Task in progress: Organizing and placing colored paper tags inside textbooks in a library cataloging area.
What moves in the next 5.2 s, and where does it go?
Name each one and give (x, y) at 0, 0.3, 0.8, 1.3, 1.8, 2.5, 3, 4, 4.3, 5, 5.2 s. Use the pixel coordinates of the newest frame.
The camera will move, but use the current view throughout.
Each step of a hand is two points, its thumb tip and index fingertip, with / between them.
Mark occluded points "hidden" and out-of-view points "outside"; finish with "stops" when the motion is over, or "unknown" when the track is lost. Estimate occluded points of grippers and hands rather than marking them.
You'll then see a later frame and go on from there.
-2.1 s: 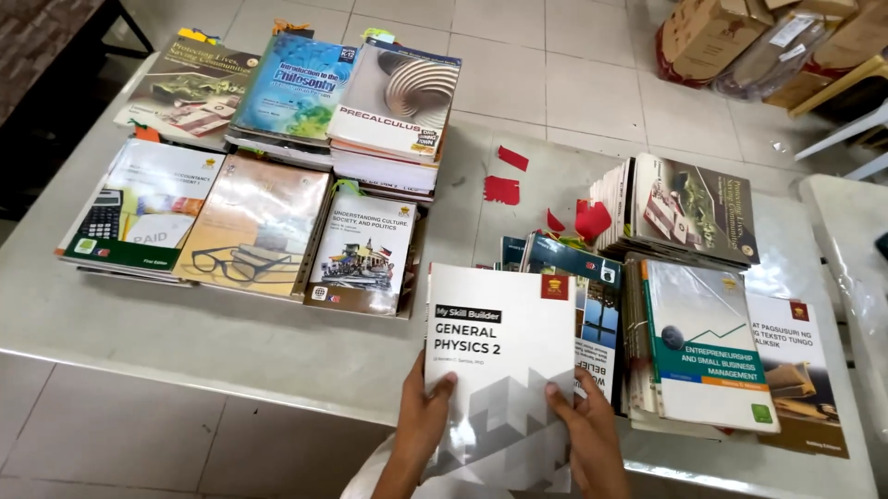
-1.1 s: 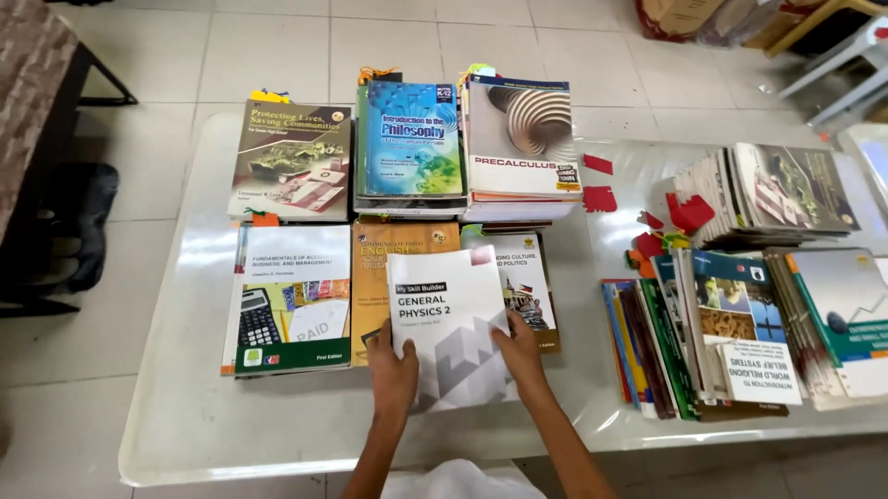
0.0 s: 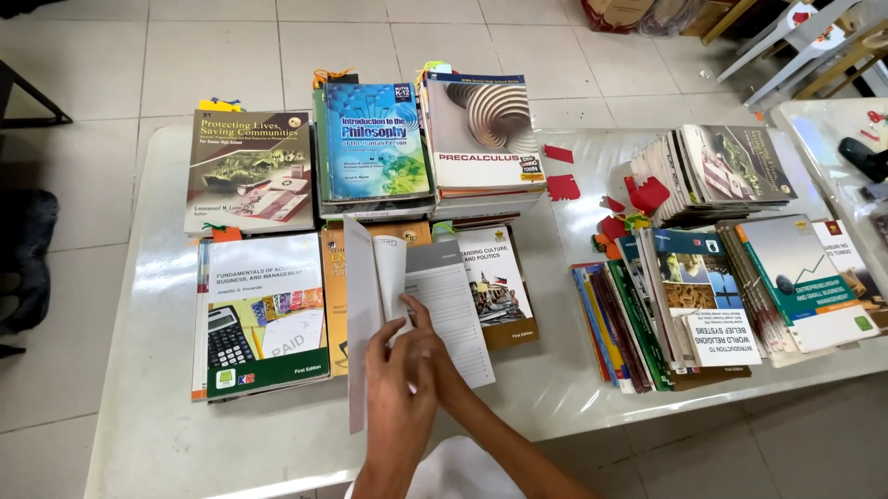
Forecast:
white General Physics 2 textbook: (416, 326) (401, 332) (371, 344) (372, 351) (372, 350) (419, 342) (432, 300) stops
red paper tag with yellow string: (648, 194) (648, 194) (648, 194) (648, 194) (648, 194) (648, 194) (648, 194) (659, 177) (645, 177) (508, 281) (504, 285)
left hand: (426, 358)/(421, 335) (397, 355)/(380, 329) (375, 386)/(342, 338) (388, 376)/(370, 320) (386, 365)/(364, 322) (467, 339)/(462, 308) (614, 250)/(612, 241) (658, 167)/(656, 166) (639, 188)/(631, 177) (508, 284)/(501, 286) (499, 296)/(495, 299)
right hand: (394, 342)/(403, 303) (397, 344)/(429, 291) (457, 342)/(479, 302) (382, 345)/(382, 308) (388, 345)/(388, 308) (484, 324)/(489, 293) (694, 220)/(694, 215) (671, 184)/(671, 184) (658, 173)/(658, 173) (514, 279)/(513, 281) (506, 284)/(506, 287)

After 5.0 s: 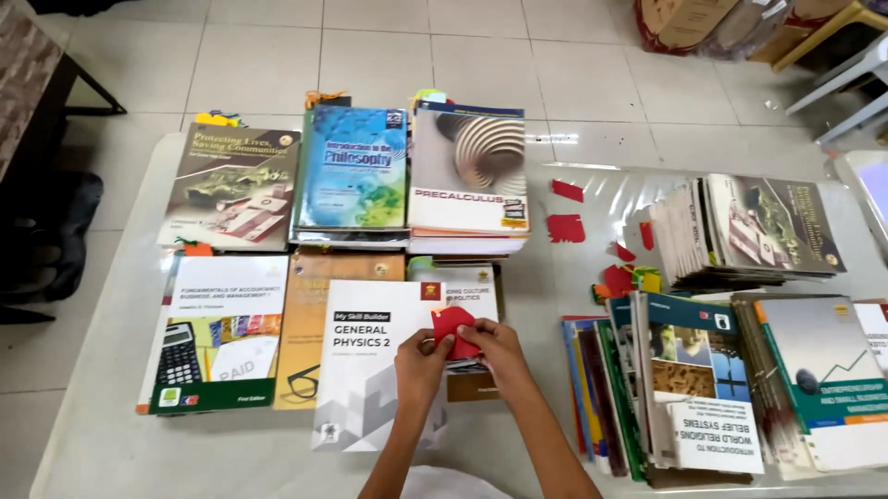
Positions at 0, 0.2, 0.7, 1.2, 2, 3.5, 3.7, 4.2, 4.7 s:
white General Physics 2 textbook: (382, 365) (382, 365) (387, 372) (377, 365) (346, 383) (329, 369) (327, 369) (396, 364) (387, 365)
red paper tag with yellow string: (455, 331) (451, 335) (479, 338) (462, 324) (356, 297) (353, 297) (357, 299) (446, 87) (446, 87)
left hand: (449, 337)/(444, 336) (436, 349)/(435, 350) (448, 378)/(429, 349) (281, 373)/(270, 347) (215, 403)/(206, 385) (196, 390)/(195, 367) (201, 393)/(198, 365) (435, 361)/(432, 338) (338, 370)/(313, 347)
right hand: (462, 330)/(463, 330) (453, 334)/(456, 336) (482, 335)/(485, 333) (465, 325)/(469, 323) (351, 294)/(361, 292) (341, 290)/(350, 284) (343, 294)/(361, 280) (462, 324)/(458, 326) (441, 362)/(445, 355)

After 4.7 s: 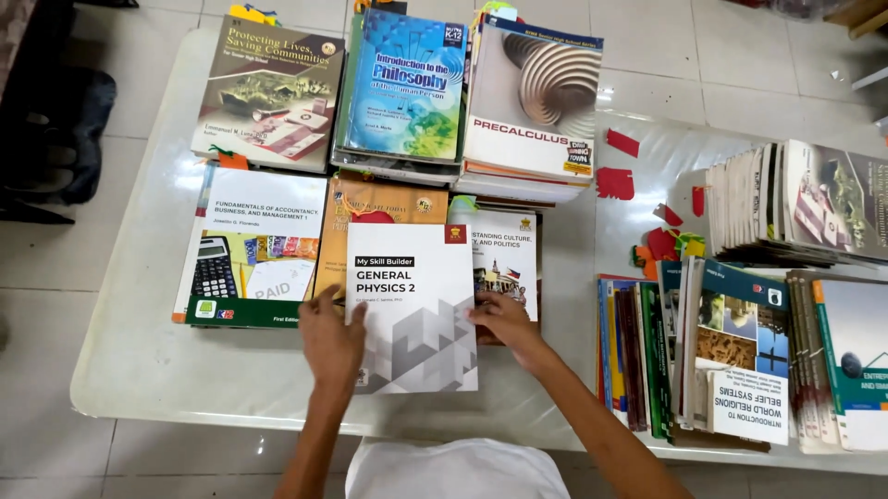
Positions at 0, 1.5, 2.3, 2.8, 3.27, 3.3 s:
white General Physics 2 textbook: (411, 306) (529, 97) stops
left hand: (363, 309)/(338, 284) (476, 98)/(467, 61) (458, 227)/(449, 192) (428, 328)/(428, 310) (545, 358)/(541, 331) (551, 358)/(548, 332)
right hand: (468, 309)/(470, 301) (570, 113)/(590, 90) (633, 162)/(630, 157) (725, 375)/(707, 370) (762, 443)/(741, 428) (770, 447)/(748, 432)

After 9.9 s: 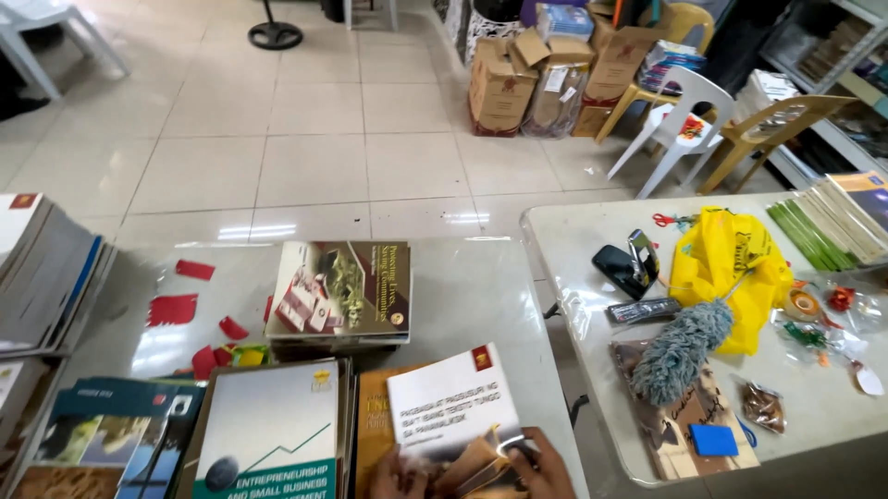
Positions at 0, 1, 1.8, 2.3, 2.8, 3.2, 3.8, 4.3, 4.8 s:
white and brown Pagbasa at Pagsusuri textbook: (458, 430) outside outside outside outside outside outside outside outside
left hand: (416, 471)/(388, 449) outside outside outside outside outside outside outside outside
right hand: (512, 447)/(511, 436) outside/(283, 474) outside outside outside outside outside outside outside

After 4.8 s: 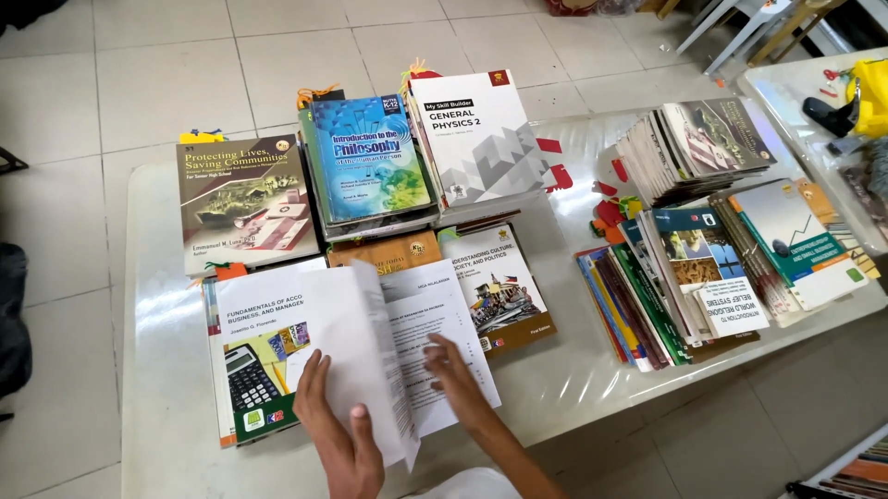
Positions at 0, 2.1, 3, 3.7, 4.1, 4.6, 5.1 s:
white and brown Pagbasa at Pagsusuri textbook: (395, 353) (423, 325) (422, 341) (415, 334) (423, 321) (440, 317) (434, 334)
orange paper tag with green string: hidden (618, 159) (439, 285) (405, 238) (398, 233) (390, 239) (383, 245)
left hand: (364, 397)/(329, 360) (448, 371)/(447, 325) (425, 312)/(412, 292) (423, 313)/(421, 299) (435, 315)/(427, 295) (427, 327)/(429, 316) (420, 366)/(380, 341)
right hand: (433, 353)/(431, 336) (592, 210)/(588, 205) (455, 286)/(446, 279) (410, 259)/(415, 259) (403, 262)/(404, 256) (457, 254)/(453, 251) (471, 326)/(479, 318)

